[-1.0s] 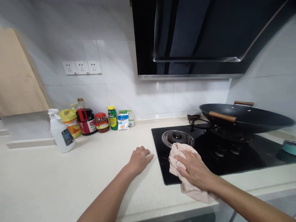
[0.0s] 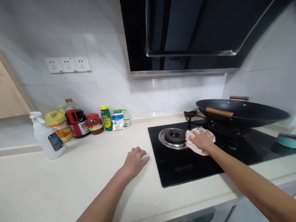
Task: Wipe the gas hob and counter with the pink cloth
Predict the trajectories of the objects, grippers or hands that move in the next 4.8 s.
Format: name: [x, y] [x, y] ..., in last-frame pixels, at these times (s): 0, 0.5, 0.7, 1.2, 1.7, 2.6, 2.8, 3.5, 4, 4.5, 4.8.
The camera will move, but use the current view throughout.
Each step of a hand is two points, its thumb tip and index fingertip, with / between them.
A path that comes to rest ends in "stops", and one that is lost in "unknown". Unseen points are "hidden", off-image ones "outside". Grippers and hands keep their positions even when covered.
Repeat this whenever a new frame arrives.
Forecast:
pink cloth: [197, 155] [198, 149] [197, 164] [176, 157] [176, 154] [201, 136] [204, 132] [212, 139] [210, 137] [181, 128] [167, 123]

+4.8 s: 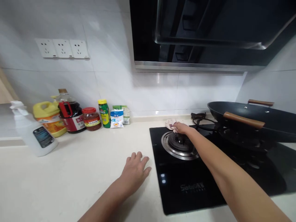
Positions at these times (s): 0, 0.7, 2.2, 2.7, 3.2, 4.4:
pink cloth: [172, 125] [159, 155] [284, 167] [263, 156] [246, 147] [186, 129]
right hand: [174, 131]/[171, 127] [161, 172]/[163, 165] outside/[294, 159] unknown

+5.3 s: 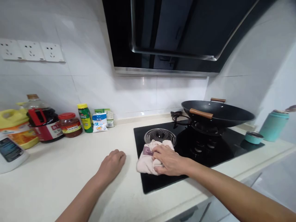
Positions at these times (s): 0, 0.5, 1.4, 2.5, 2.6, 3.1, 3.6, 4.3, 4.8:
pink cloth: [154, 157] [170, 158] [200, 159] [222, 167] [205, 173] [133, 216] [178, 163] [182, 162] [116, 205]
left hand: [124, 155]/[125, 160] [126, 158]/[127, 159] [128, 157]/[127, 154] [129, 160]/[128, 157] [129, 167]/[128, 161] [71, 213]/[75, 201] [71, 216]/[75, 202] stops

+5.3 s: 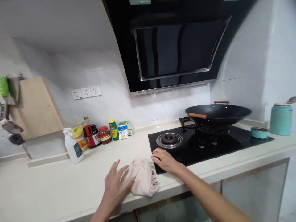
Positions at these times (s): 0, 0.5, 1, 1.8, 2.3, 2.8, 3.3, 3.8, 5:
pink cloth: [142, 177] [152, 176] [176, 179] [114, 200] [140, 192] [148, 171] [147, 155] [144, 145] [146, 157]
left hand: [130, 176]/[127, 168] [165, 177]/[156, 161] [196, 192]/[183, 169] [119, 189]/[116, 181] [143, 182]/[138, 175] [156, 165]/[153, 157] [151, 147]/[150, 143] [148, 140]/[146, 138] [150, 151]/[149, 145]
right hand: [153, 158]/[151, 160] [175, 151]/[173, 152] [177, 152]/[175, 152] [178, 153]/[176, 153] [178, 153]/[175, 153] [157, 142]/[158, 146] [155, 145]/[155, 149] [156, 146]/[158, 149] [156, 147]/[157, 150]

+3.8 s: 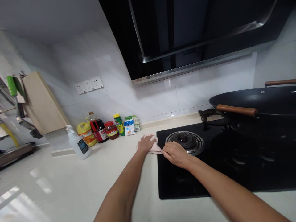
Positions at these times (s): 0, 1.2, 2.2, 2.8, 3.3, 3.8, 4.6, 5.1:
pink cloth: [150, 145] [149, 164] [113, 172] [112, 204] [141, 157] [148, 164] [151, 201] [155, 160]
left hand: [155, 139]/[153, 136] [155, 156]/[155, 147] [117, 162]/[115, 157] [120, 188]/[123, 173] [146, 150]/[144, 144] [154, 158]/[153, 149] [158, 186]/[160, 171] [161, 149]/[161, 145]
right hand: [162, 151]/[166, 155] [162, 153]/[164, 156] [167, 152]/[168, 155] [163, 158]/[164, 155] [161, 156]/[164, 153] [165, 147]/[167, 149] [162, 150]/[164, 154] [163, 144]/[164, 148]

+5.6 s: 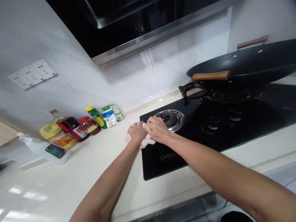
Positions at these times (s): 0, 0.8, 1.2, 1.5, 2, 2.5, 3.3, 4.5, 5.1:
pink cloth: [141, 136] [147, 185] [149, 161] [148, 137] [141, 132] [128, 160] [125, 174] [133, 151] [130, 187]
left hand: [145, 126]/[143, 123] [157, 187]/[155, 154] [157, 146]/[155, 133] [152, 125]/[151, 120] [143, 123]/[143, 119] [131, 145]/[129, 139] [129, 155]/[128, 147] [138, 138]/[136, 133] [138, 167]/[139, 155]
right hand: [145, 126]/[147, 129] [149, 125]/[150, 129] [146, 127]/[147, 131] [147, 126]/[148, 129] [147, 125]/[148, 127] [148, 128]/[149, 131] [146, 134]/[148, 138] [146, 132]/[148, 135] [147, 134]/[150, 138]

